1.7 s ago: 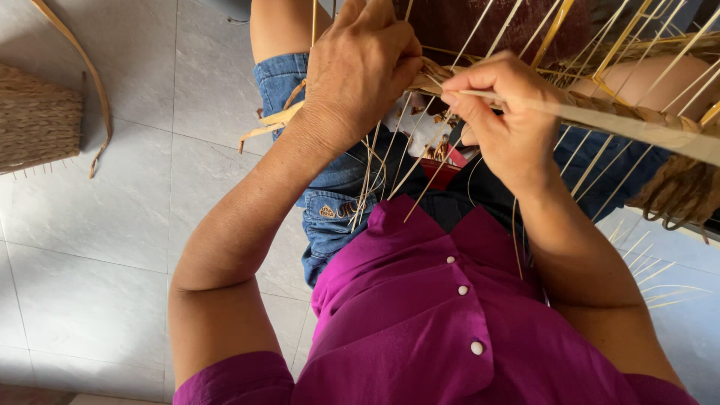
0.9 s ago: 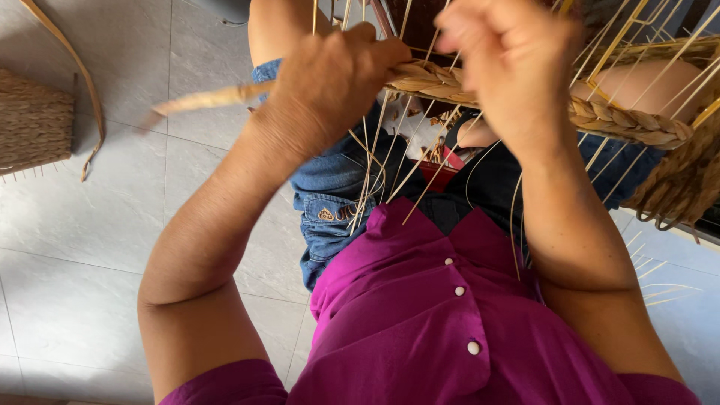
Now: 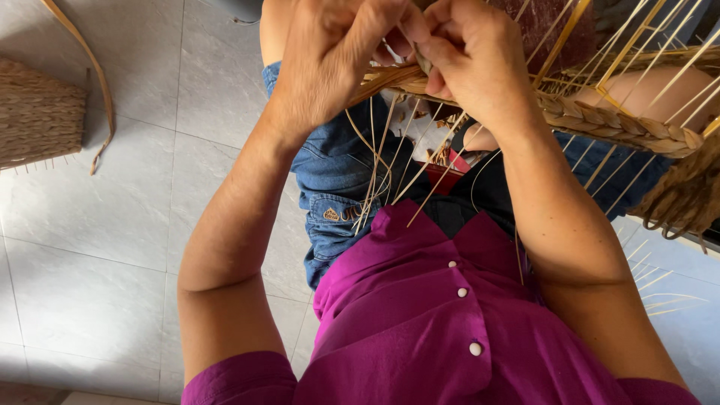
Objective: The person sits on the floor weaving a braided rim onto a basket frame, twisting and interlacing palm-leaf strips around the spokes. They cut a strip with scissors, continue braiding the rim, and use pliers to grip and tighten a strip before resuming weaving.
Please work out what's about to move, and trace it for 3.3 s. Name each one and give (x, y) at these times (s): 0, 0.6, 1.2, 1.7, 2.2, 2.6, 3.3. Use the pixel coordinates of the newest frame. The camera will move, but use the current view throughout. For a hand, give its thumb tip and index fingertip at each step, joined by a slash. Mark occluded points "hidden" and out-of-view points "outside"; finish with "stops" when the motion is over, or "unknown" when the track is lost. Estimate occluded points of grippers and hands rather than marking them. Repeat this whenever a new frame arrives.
tan palm strip with thin dark tip: (392, 45) (378, 78) (264, 106) (279, 1) (390, 15) (370, 16) hidden
short brownish palm strip: hidden (191, 61) (210, 78) (209, 37) (245, 9) (301, 80) (312, 82)
left hand: outside/(416, 26) (380, 88)/(371, 47) (374, 54)/(372, 45) (389, 58)/(374, 64) outside outside outside
right hand: (423, 37)/(424, 34) (406, 39)/(411, 32) (396, 74)/(391, 38) (394, 42)/(402, 37) (399, 33)/(412, 7) (389, 35)/(392, 32) (381, 44)/(371, 24)

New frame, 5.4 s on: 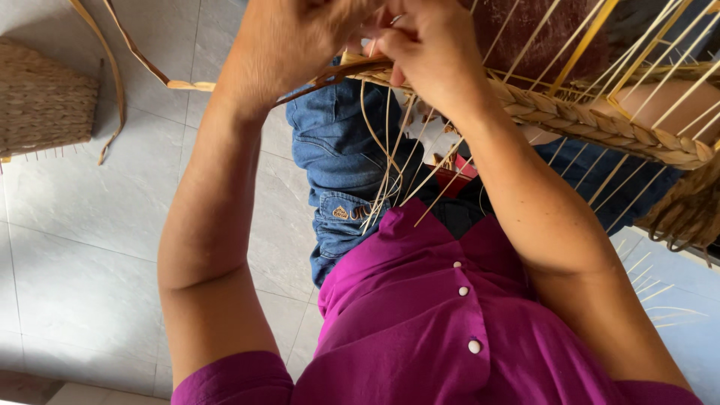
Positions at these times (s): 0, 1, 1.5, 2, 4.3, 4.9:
tan palm strip with thin dark tip: hidden (183, 46) outside hidden (302, 1) (233, 24)
short brownish palm strip: (326, 78) (340, 52) (186, 62) (220, 91) (251, 44) (365, 12)
right hand: (384, 26)/(378, 16) (360, 52)/(350, 33) (370, 31)/(383, 7) (371, 19)/(383, 1) (273, 7)/(283, 4) (384, 15)/outside

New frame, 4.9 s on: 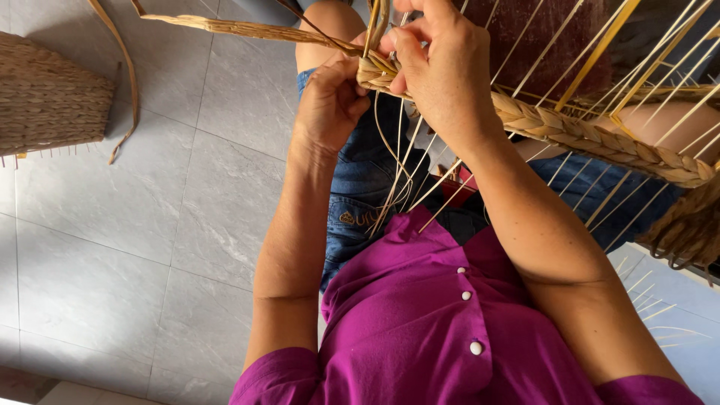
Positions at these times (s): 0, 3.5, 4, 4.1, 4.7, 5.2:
yellow wire basket frame with spokes and braided rim: (559, 106) (565, 83) (566, 79) (566, 78) (577, 82) (577, 82)
tan palm strip with thin dark tip: (253, 30) (215, 14) stops
short brownish palm strip: (380, 23) (420, 102) (418, 96) (417, 94) hidden hidden
thin pale reed: hidden hidden hidden hidden outside (533, 217)
right hand: (398, 26)/(398, 1) (452, 133)/(453, 126) (454, 126)/(453, 117) (453, 126)/(452, 117) (530, 114)/(459, 78) (663, 60)/(581, 58)

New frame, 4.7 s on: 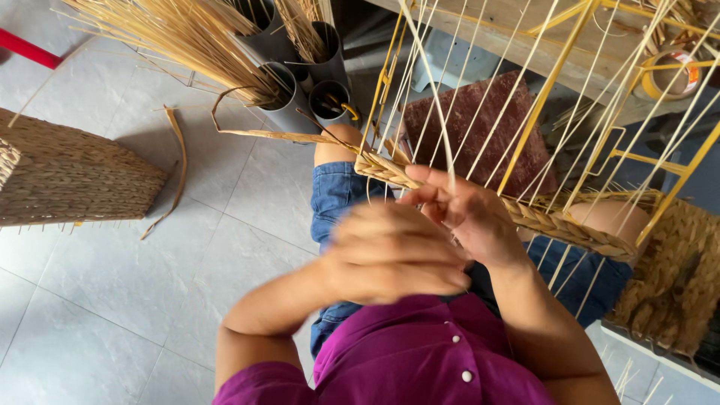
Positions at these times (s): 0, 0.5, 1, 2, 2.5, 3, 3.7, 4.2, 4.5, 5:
yellow wire basket frame with spokes and braided rim: (506, 180) (506, 180) (506, 180) (506, 180) (506, 180) (497, 176) (518, 166) (505, 172) (498, 191) (502, 193)
tan palm strip with thin dark tip: (276, 135) (276, 135) (276, 135) (276, 135) (276, 135) (277, 141) (285, 142) (291, 143) (337, 123) (419, 129)
thin pale reed: (439, 113) (484, 271) (421, 299) (360, 165) (397, 138) (295, 193) (363, 166) (296, 192) hidden hidden
left hand: (419, 283)/(442, 279) (377, 200)/(382, 188) (409, 136)/(387, 92) (254, 133)/(232, 106) (283, 169)/(275, 150) (342, 195)/(334, 175) (360, 171)/(355, 165) (370, 155)/(361, 150) (377, 158)/(367, 150) (370, 161)/(370, 149)
right hand: (465, 196)/(424, 176) (544, 171)/(501, 169) (440, 246)/(424, 235) (469, 220)/(468, 218) (532, 122)/(525, 125) (356, 154)/(357, 156) unknown

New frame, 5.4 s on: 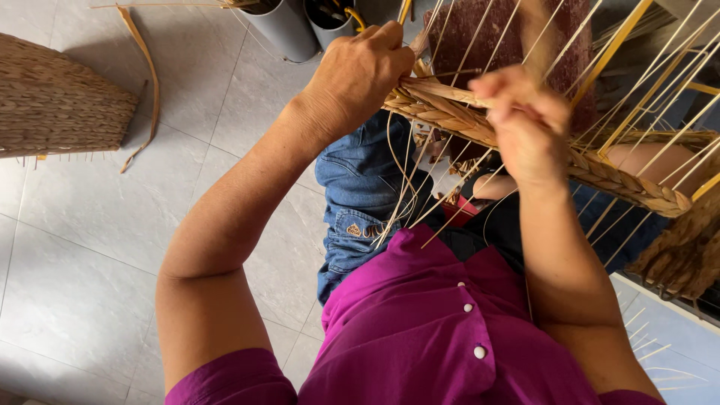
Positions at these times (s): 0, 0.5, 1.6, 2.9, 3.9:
tan palm strip with thin dark tip: (461, 96) (517, 85) (646, 120) (467, 69) (574, 161)
thin pale reed: hidden (315, 149) hidden (332, 144) (346, 133)
left hand: (400, 67)/(401, 63) (402, 78)/(398, 68) (413, 66)/(407, 59) (420, 81)/(413, 78) (429, 71)/(430, 73)
right hand: (502, 106)/(504, 115) (478, 82)/(458, 62) (534, 78)/(526, 69) (475, 77)/(467, 68) (472, 113)/(484, 115)

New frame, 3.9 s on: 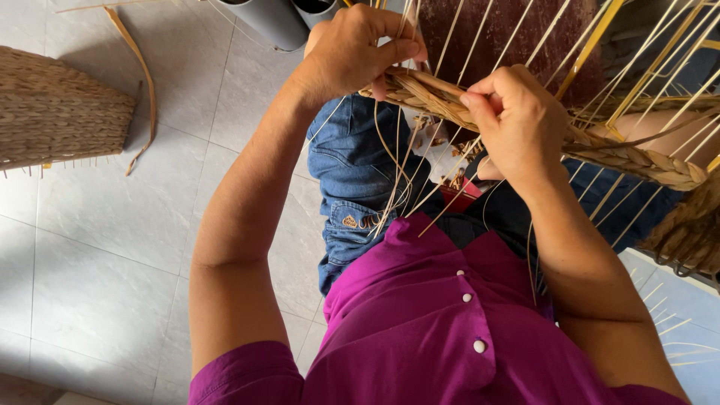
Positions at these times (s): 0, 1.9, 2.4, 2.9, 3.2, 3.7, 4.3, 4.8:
yellow wire basket frame with spokes and braided rim: (562, 99) (597, 59) stops
tan palm strip with thin dark tip: (574, 137) (629, 258) stops
thin pale reed: (326, 120) hidden (297, 122) stops
long wide tan palm strip: hidden hidden hidden hidden outside (633, 183) (543, 263) (568, 260)
left hand: (415, 46)/(417, 49) (374, 58)/(376, 30) (517, 178)/(538, 168) (525, 199)/(544, 191) (575, 205)/(611, 146) (437, 143)/(457, 125) (401, 128)/(434, 135) (444, 148)/(470, 137)

